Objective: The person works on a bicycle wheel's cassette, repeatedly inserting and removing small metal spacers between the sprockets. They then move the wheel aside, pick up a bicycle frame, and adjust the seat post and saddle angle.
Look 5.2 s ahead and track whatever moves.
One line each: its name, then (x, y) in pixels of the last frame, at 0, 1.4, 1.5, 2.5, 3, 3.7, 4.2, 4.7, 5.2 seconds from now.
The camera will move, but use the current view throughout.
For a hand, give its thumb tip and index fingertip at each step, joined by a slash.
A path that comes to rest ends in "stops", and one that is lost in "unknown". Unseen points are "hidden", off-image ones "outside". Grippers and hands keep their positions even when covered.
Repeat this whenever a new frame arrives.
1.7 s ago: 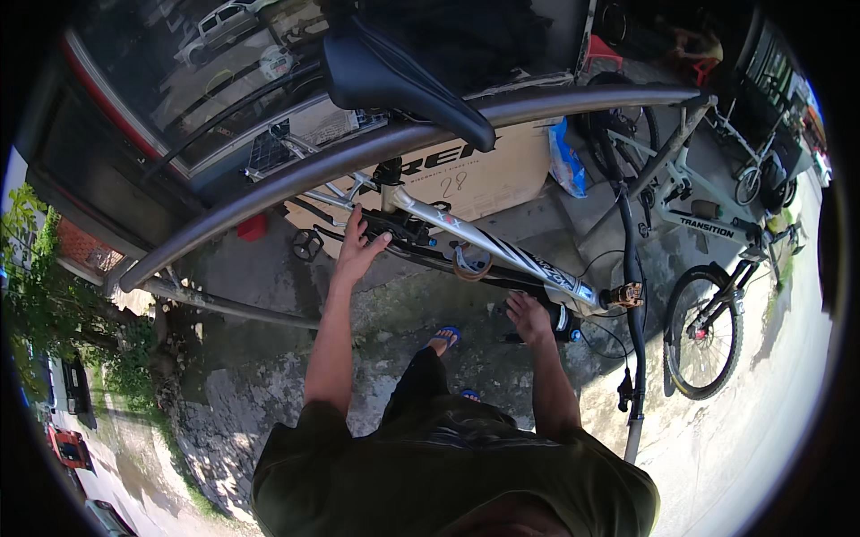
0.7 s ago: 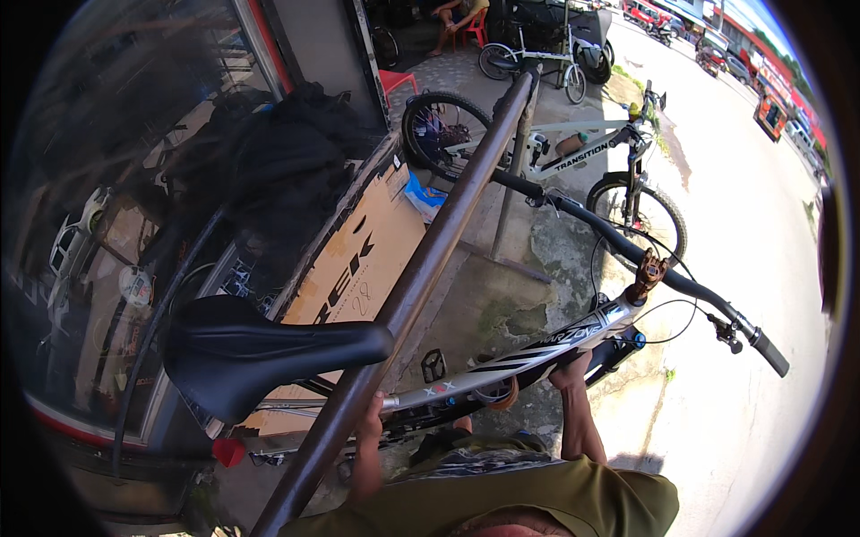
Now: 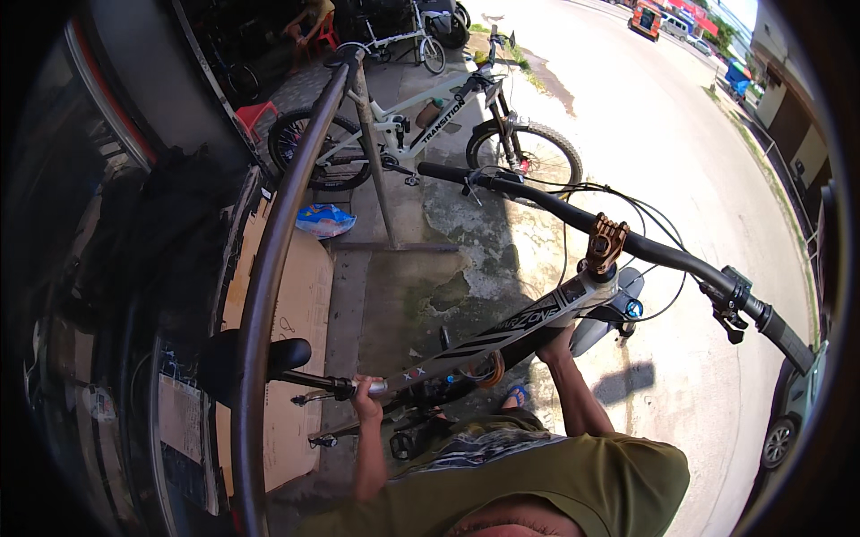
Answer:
silver bicycle frame with black saddle and handlebar: (464, 353) (654, 299) (661, 291) (655, 174) (603, 101) (518, 50) (464, 42) (410, 34) (364, 32)
left hand: (368, 377)/(365, 378) (648, 251)/(645, 250) (659, 244)/(655, 243) (631, 144)/(628, 142) (574, 90)/(571, 90) (488, 66)/(487, 67) (442, 59)/(442, 60) (395, 48)/(395, 50) (344, 43)/(344, 45)
right hand: (568, 306)/(547, 303) (667, 395)/(667, 380) (669, 378)/(668, 365) (682, 232)/(684, 225) (637, 127)/(637, 129) (538, 44)/(541, 47) (471, 36)/(474, 38) (412, 30)/(415, 30) (375, 30)/(375, 30)

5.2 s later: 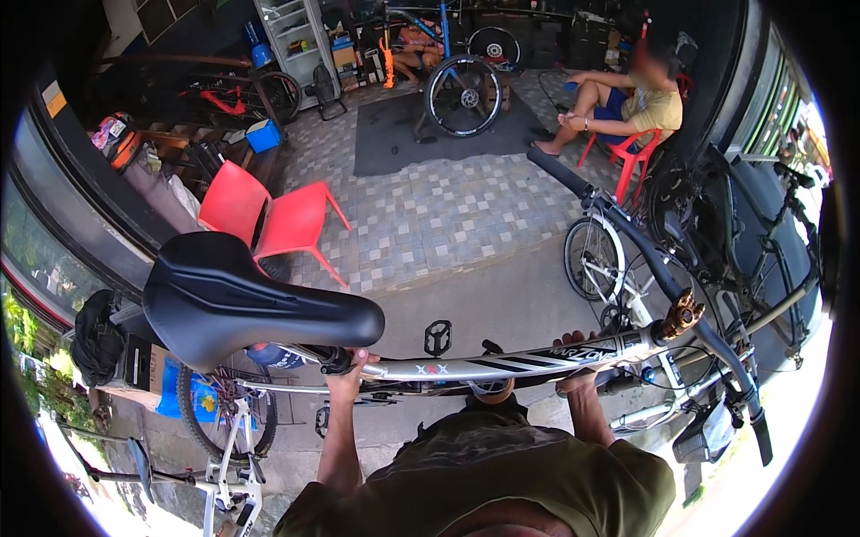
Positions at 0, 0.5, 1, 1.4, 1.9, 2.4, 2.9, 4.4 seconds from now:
silver bicycle frame with black saddle and handlebar: (484, 367) (508, 200) (524, 101) (551, 67) (568, 64) (564, 44) (581, 42) (604, 44)
left hand: (364, 346)/(357, 349) (413, 154)/(405, 160) (462, 64)/(456, 67) (515, 42)/(510, 45) (544, 34)/(540, 35) (557, 23)/(554, 24) (579, 24)/(576, 24) (613, 33)/(614, 32)
right hand: (595, 333)/(583, 341) (590, 223)/(576, 215) (601, 136)/(590, 141) (610, 102)/(610, 89) (613, 106)/(616, 103) (601, 67)/(607, 67) (610, 62)/(614, 64) (598, 53)/(605, 59)

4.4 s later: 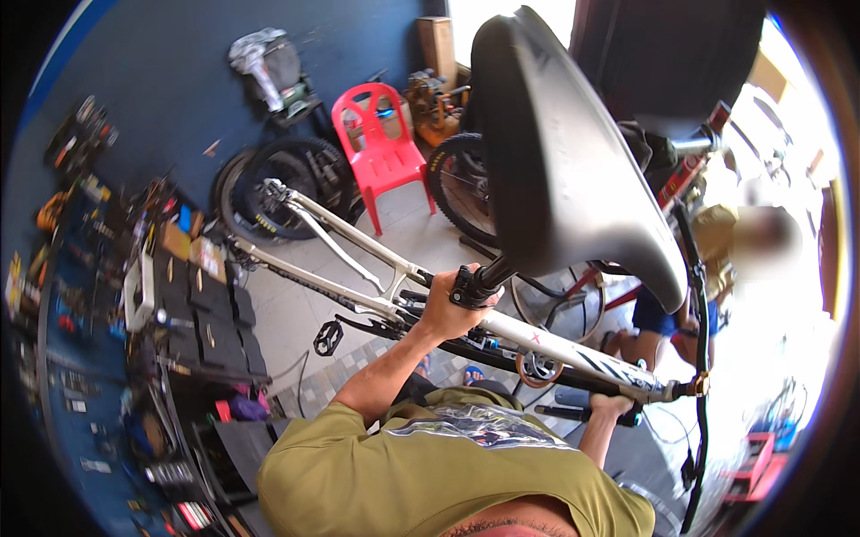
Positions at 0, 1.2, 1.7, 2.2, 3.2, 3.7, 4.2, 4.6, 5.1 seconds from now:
silver bicycle frame with black saddle and handlebar: (558, 349) (519, 390) (589, 365) (615, 386) (419, 404) (421, 394) (425, 353) (411, 342) (405, 343)
metal repair stand clamp crank handle: hidden hidden (602, 138) (576, 141) (379, 189) (378, 193) (373, 196) (374, 216) (378, 221)
left hand: (497, 293)/(493, 288) (464, 326)/(472, 304) (584, 167)/(574, 158) (604, 142)/(593, 145) (403, 193)/(393, 190) (390, 207)/(391, 194) (372, 206)/(373, 184) (373, 258)/(380, 215) (344, 301)/(398, 228)
right hand: (642, 377)/(632, 353) (649, 434)/(614, 417) (707, 413)/(672, 377) (723, 422)/(697, 404) (560, 481)/(545, 442) (576, 456)/(545, 412) (548, 416)/(514, 349) (550, 410)/(525, 334) (532, 417)/(512, 335)

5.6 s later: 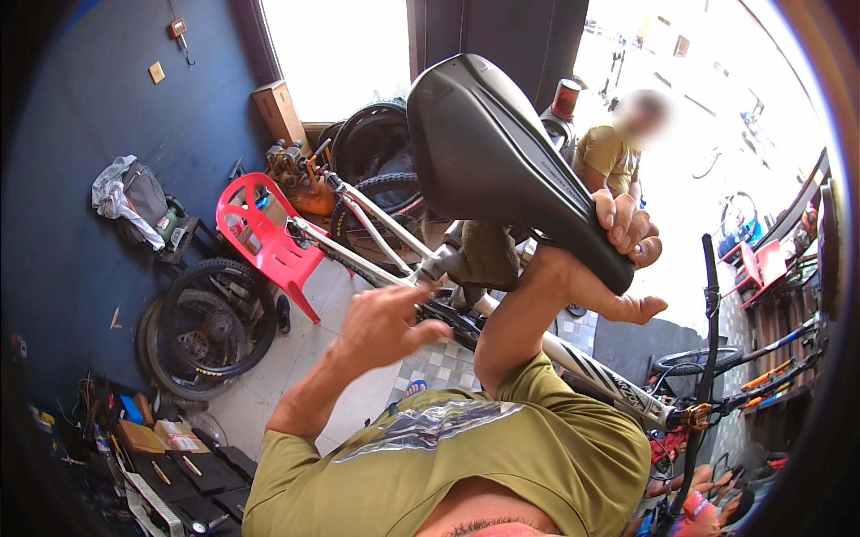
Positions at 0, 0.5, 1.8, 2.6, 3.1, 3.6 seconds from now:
metal repair stand clamp crank handle: (433, 274) (439, 263) (443, 262) (445, 264) (444, 256) (444, 255)
left hand: (448, 335)/(436, 266) (449, 338)/(423, 254) (451, 326)/(438, 255) (469, 301)/(437, 253) (447, 254)/(464, 233) (432, 273)/(443, 241)
right hand: (670, 311)/(644, 269) (668, 311)/(641, 270) (664, 324)/(638, 276) (660, 329)/(633, 284) stops

